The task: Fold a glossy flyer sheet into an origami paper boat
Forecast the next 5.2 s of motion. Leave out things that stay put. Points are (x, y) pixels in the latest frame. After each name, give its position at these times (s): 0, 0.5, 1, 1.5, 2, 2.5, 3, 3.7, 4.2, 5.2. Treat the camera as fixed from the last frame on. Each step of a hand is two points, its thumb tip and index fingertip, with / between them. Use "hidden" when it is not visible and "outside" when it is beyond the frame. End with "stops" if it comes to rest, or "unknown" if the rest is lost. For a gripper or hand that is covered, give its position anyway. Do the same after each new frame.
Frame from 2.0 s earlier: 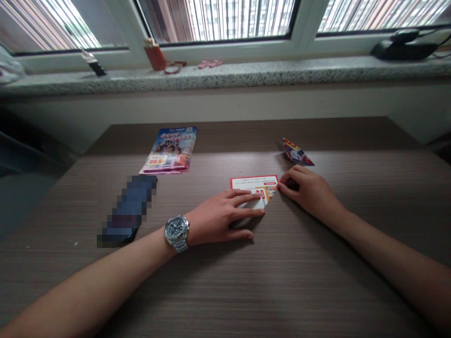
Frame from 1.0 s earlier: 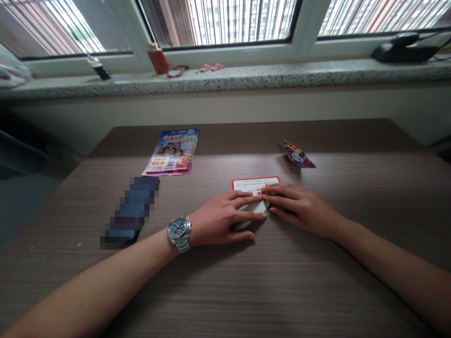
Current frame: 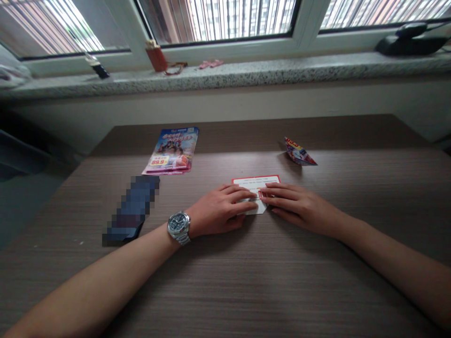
left hand: (243, 216)/(259, 208) (242, 217)/(261, 207) (247, 209)/(261, 200) (248, 203)/(257, 186) (249, 203)/(256, 186) (251, 218)/(259, 202) (253, 223)/(262, 202) (256, 231)/(268, 205) (257, 236)/(270, 210) (257, 236)/(270, 207)
right hand: (276, 210)/(259, 201) (277, 212)/(261, 206) (276, 216)/(259, 208) (272, 223)/(254, 211) (270, 225)/(252, 212) (276, 217)/(258, 205) (276, 217)/(259, 199) (278, 211)/(263, 199) stops

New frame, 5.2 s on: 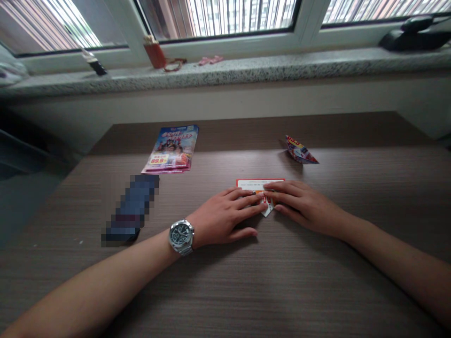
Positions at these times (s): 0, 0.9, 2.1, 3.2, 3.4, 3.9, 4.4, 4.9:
left hand: (258, 235)/(271, 207) (257, 235)/(269, 206) (258, 235)/(271, 210) (258, 238)/(274, 212) (258, 236)/(275, 213) (259, 230)/(273, 211) (259, 228)/(269, 205) (257, 226)/(268, 206)
right hand: (278, 208)/(263, 200) (278, 207)/(264, 197) (277, 209)/(263, 190) stops

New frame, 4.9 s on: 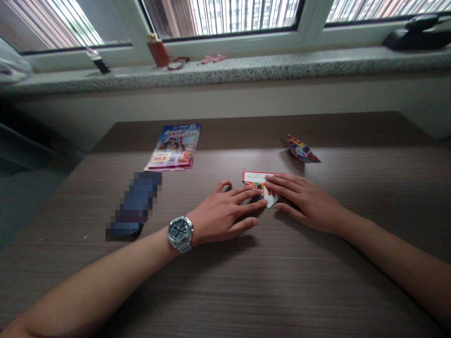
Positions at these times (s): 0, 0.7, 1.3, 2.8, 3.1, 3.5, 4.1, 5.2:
partly folded glossy flyer sheet: (268, 188) (267, 187) (267, 186) (275, 192) (276, 192) (277, 193) stops
left hand: (258, 222)/(270, 204) (259, 221)/(270, 204) (258, 220)/(269, 203) (263, 229)/(265, 201) stops
right hand: (277, 206)/(264, 185) (277, 206)/(264, 186) (280, 208)/(266, 193) (283, 200)/(275, 197) (278, 197)/(274, 195) (265, 190)/(266, 192) (262, 186)/(265, 187) (266, 180)/(269, 181)

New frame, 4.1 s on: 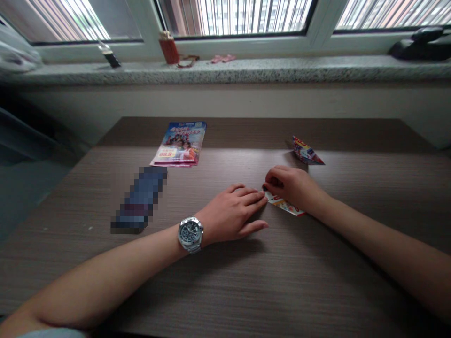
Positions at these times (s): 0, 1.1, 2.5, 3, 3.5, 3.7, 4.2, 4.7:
partly folded glossy flyer sheet: (283, 195) (284, 194) (270, 183) stops
left hand: (269, 227)/(270, 201) (268, 225)/(270, 201) (268, 227)/(272, 200) (261, 216)/(269, 198) (263, 218)/(271, 197) (263, 219)/(270, 197) (260, 216)/(269, 197) (261, 224)/(268, 196)
right hand: (266, 185)/(269, 186) (270, 179)/(273, 181) (278, 208)/(266, 191) (280, 211)/(267, 191) (280, 213)/(266, 195) stops

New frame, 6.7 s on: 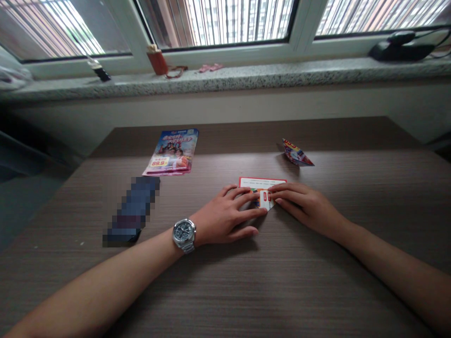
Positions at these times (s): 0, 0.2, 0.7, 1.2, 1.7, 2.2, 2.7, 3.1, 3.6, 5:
partly folded glossy flyer sheet: (264, 192) (265, 195) (263, 201) (262, 203) (262, 204) (262, 203) (261, 203) (262, 203) stops
left hand: (257, 232)/(268, 213) (258, 237)/(270, 216) (255, 208)/(256, 189) (252, 206)/(250, 188) (251, 207)/(250, 190) (252, 207)/(253, 196) (254, 208)/(253, 203) (252, 212)/(260, 204) (253, 213)/(260, 206) (256, 222)/(265, 207)
right hand: (280, 202)/(268, 200) (278, 198)/(272, 194) (271, 206)/(266, 186) (270, 206)/(266, 188) (270, 206)/(268, 188) (269, 209)/(268, 199) (273, 216)/(262, 203) (275, 216)/(261, 206) (275, 218)/(260, 207) (271, 218)/(261, 197)

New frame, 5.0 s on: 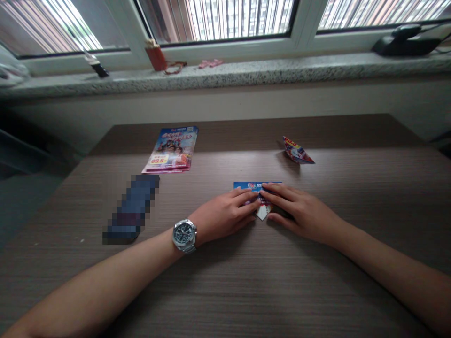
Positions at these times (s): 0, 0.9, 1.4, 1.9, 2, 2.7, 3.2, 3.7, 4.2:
left hand: (255, 220)/(264, 205) (260, 229)/(266, 204) (261, 231)/(267, 201) (262, 230)/(267, 202) (261, 230)/(267, 204) (258, 233)/(269, 214) (262, 234)/(272, 208) stops
right hand: (271, 215)/(261, 195) (269, 215)/(260, 194) (272, 212)/(263, 193) (275, 211)/(263, 194) (275, 209)/(263, 193) (278, 207)/(265, 194) (280, 204)/(265, 193) (271, 193)/(268, 194) (263, 190)/(264, 192)

